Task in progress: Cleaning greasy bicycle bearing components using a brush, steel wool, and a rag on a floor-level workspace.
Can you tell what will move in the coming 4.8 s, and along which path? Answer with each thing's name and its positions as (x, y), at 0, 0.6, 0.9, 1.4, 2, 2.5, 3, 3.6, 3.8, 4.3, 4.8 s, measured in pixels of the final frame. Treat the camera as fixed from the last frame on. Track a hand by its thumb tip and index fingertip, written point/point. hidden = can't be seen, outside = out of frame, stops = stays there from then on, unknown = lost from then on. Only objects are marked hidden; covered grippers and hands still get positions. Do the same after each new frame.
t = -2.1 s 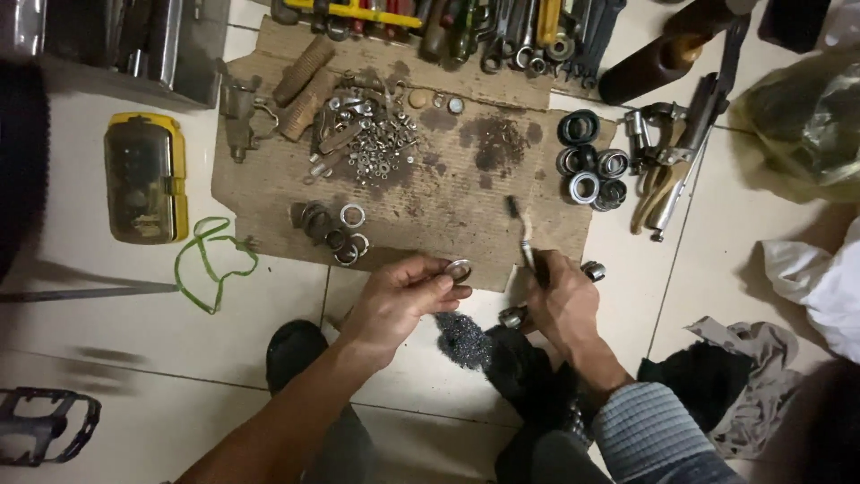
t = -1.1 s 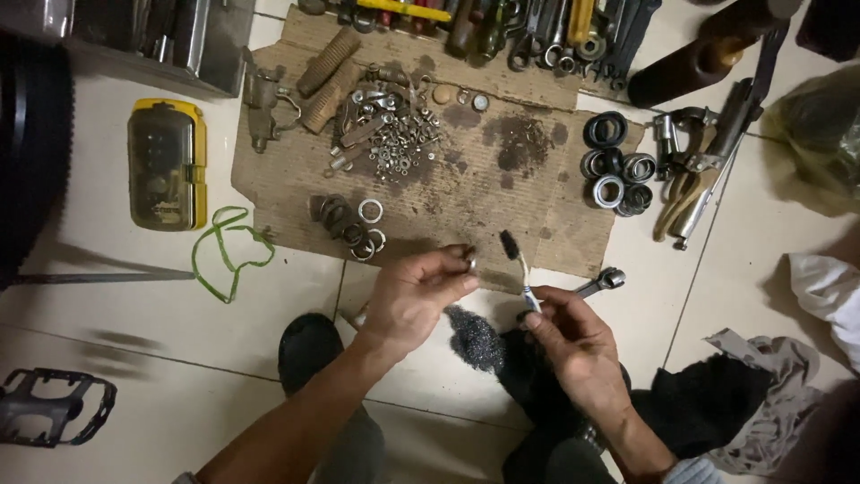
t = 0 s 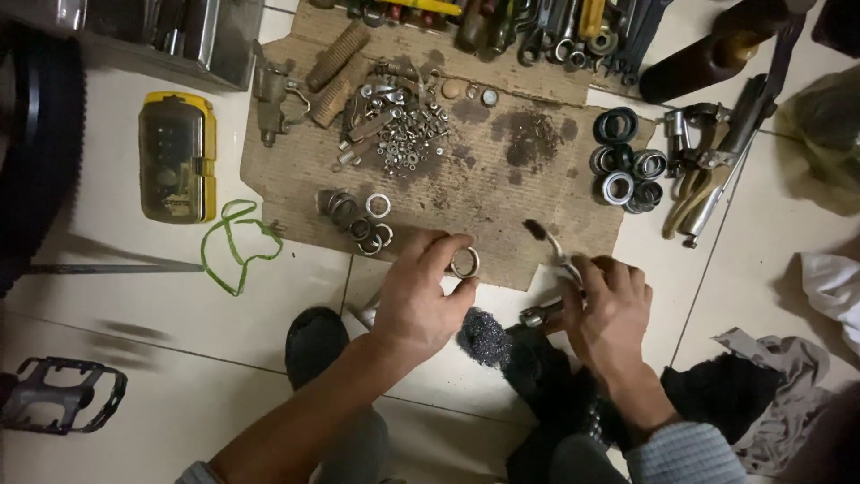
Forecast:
metal bearing ring: (464, 262) (461, 265) (487, 291) (502, 314) (494, 305) (510, 313) (515, 327) (501, 322) (499, 318) (506, 323) hidden
steel wool pad: (484, 337) (515, 308) (525, 320) (528, 341) (533, 332) (536, 333) (540, 352) (524, 336) (528, 347) (534, 360) (523, 348)
left hand: (474, 275)/(469, 234) (458, 283)/(472, 246) (483, 313)/(498, 267) (508, 345)/(505, 304) (503, 321)/(510, 287) (510, 344)/(521, 311) (521, 352)/(517, 305) (507, 344)/(500, 307) (504, 349)/(505, 311) (509, 353)/(523, 306) (509, 347)/(499, 325)
right hand: (565, 281)/(575, 260) (517, 319)/(513, 280) (517, 301)/(515, 292) (522, 318)/(512, 296) (524, 332)/(529, 311) (513, 324)/(522, 322) (511, 334)/(516, 329) (502, 327)/(495, 311) (507, 323)/(499, 309) (511, 333)/(508, 324) (507, 337)/(515, 332)

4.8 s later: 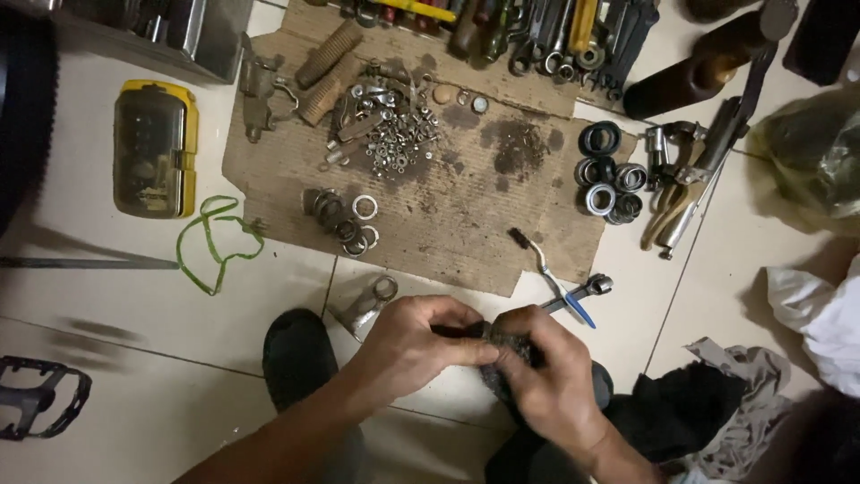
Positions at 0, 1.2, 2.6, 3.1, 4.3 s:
metal bearing ring: hidden hidden (488, 334) (452, 287) (446, 271)
steel wool pad: (508, 355) (507, 342) (512, 362) (516, 314) (509, 298)
left hand: (495, 354)/(485, 332) (498, 348)/(481, 345) (489, 358)/(490, 319) (442, 290)/(462, 269) (437, 272)/(457, 254)
right hand: (492, 344)/(500, 339) (489, 345)/(497, 306) (487, 340)/(497, 333) (505, 309)/(521, 293) (540, 336)/(543, 328)

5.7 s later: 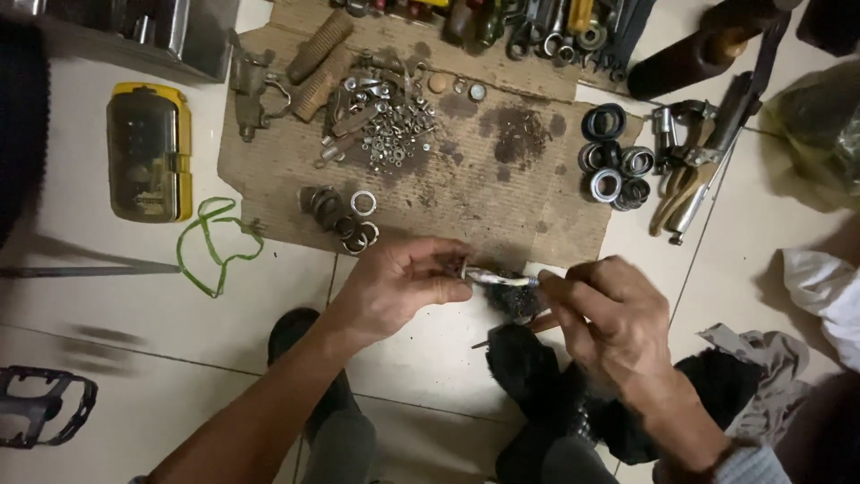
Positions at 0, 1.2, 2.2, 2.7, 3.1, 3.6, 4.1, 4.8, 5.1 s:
metal bearing ring: (465, 270) (486, 315) (472, 290) (496, 309) (469, 310) (488, 322) (470, 301) (449, 277) (461, 288)
blue and white toothbrush: (517, 281) (521, 324) (526, 316) (597, 277) (584, 285) (554, 295) (531, 310) (522, 299) (510, 307)
left hand: (469, 297)/(477, 253) (482, 342)/(493, 273) (473, 312)/(478, 254) (489, 304)/(504, 311) (505, 330)/(519, 313) (512, 328)/(513, 335) (504, 338)/(496, 320) (455, 280)/(471, 249) (462, 300)/(485, 260)
right hand: (553, 287)/(547, 284) (526, 343)/(534, 336) (537, 357)/(526, 332) (587, 292)/(548, 281) (577, 301)/(532, 287) (544, 316)/(509, 296) (525, 328)/(494, 311) (533, 307)/(519, 303) (522, 321)/(516, 308)

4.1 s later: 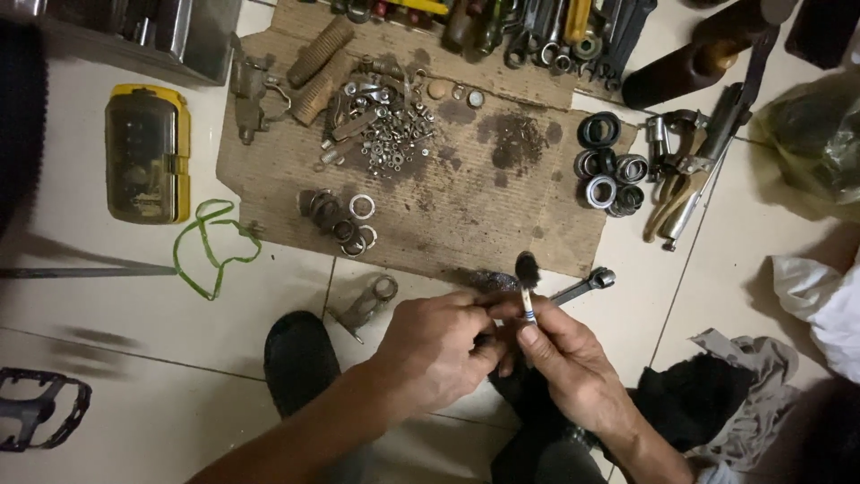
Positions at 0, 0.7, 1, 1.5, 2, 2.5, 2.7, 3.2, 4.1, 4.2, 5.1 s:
metal bearing ring: (468, 305) (447, 281) (458, 292) (463, 308) (462, 290) (448, 269) (446, 267) (434, 272) (428, 286) (428, 288) (453, 271)
blue and white toothbrush: (529, 313) (521, 302) (510, 310) (508, 313) (504, 331) (538, 290) (558, 272) (564, 281) (584, 259) (567, 273) (580, 275)
left hand: (501, 341)/(493, 324) (453, 284)/(469, 254) (460, 303)/(483, 264) (468, 320)/(479, 297) (468, 319)/(469, 254) (461, 291)/(456, 234) (470, 290)/(458, 235) (458, 275)/(444, 250) (441, 301)/(434, 272) (441, 300)/(436, 272) (439, 258)/(460, 258)
right hand: (523, 332)/(492, 314) (530, 311)/(516, 307) (519, 325)/(513, 312) (524, 324)/(525, 310) (516, 338)/(520, 362) (547, 304)/(540, 308) (558, 281)/(566, 279) (562, 273)/(551, 274) (573, 270)/(573, 274) (562, 282)/(564, 285) (672, 105)/(738, 86)

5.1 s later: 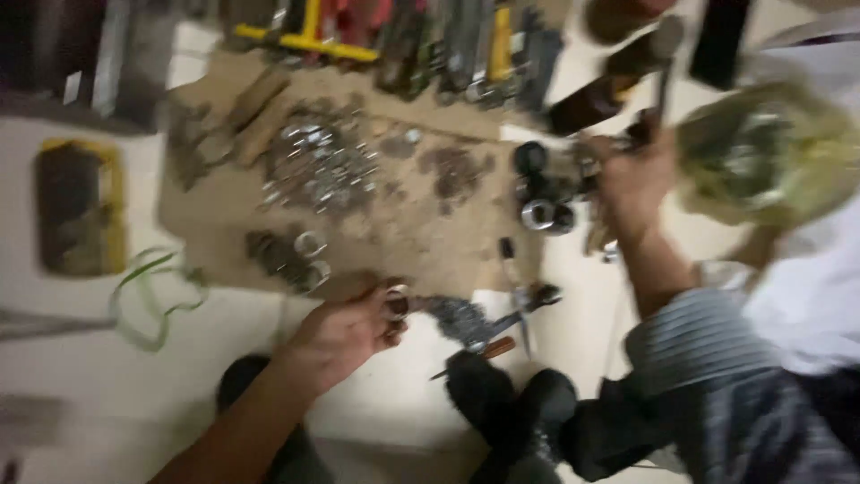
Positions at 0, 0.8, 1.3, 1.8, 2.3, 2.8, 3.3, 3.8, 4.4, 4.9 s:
metal bearing ring: (396, 301) (374, 294) (377, 286) stops
blue and white toothbrush: (517, 296) (517, 296) (529, 297) (540, 277) (471, 266) (491, 297) (482, 303) (486, 307) stops
brown squeeze bottle with nozzle: (589, 105) (620, 120) (623, 315) (613, 339) (619, 335) (570, 310) (552, 305) (557, 307) (559, 308) (574, 310)
left hand: (383, 289)/(404, 288) (375, 292)/(382, 280) (545, 309)/(510, 317) (533, 304)/(534, 318) (458, 276)/(448, 298) (478, 328)/(477, 325) (468, 337)/(465, 341) (470, 340)/(470, 341) stops
right hand: (586, 133)/(639, 113) (605, 126)/(649, 97) (620, 326)/(650, 293) (615, 345)/(631, 317) (621, 337)/(636, 314) (553, 333)/(578, 291) (544, 330)/(564, 286) (545, 333)/(567, 291) (550, 335)/(568, 293) (550, 331)/(569, 298)

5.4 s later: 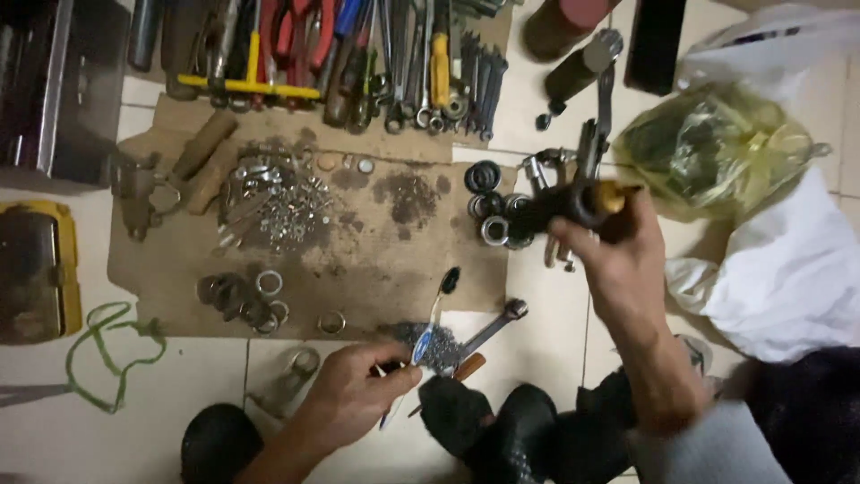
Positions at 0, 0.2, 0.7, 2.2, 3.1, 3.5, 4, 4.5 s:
metal bearing ring: (331, 323) (331, 323) (331, 323) (332, 323) (385, 364) (377, 358) (377, 376) (358, 339)
blue and white toothbrush: (425, 340) (422, 343) (408, 352) (448, 366) (443, 379) (438, 361) (440, 368) (473, 331)
brown squeeze bottle with nozzle: (568, 208) (564, 118) (535, 90) (496, 122) stops
left hand: (414, 370)/(423, 366) (415, 373)/(424, 376) (405, 385)/(415, 386) (354, 331)/(340, 303) (390, 373)/(403, 329) (385, 375)/(398, 355) (395, 349)/(395, 379) (372, 353)/(386, 330)
right hand: (555, 225)/(591, 193) (548, 137)/(592, 102) (526, 104)/(561, 79) (450, 381)/(446, 368) (448, 387)/(438, 382) (451, 367)/(448, 355) (456, 369)/(456, 373) (477, 348)/(479, 332)

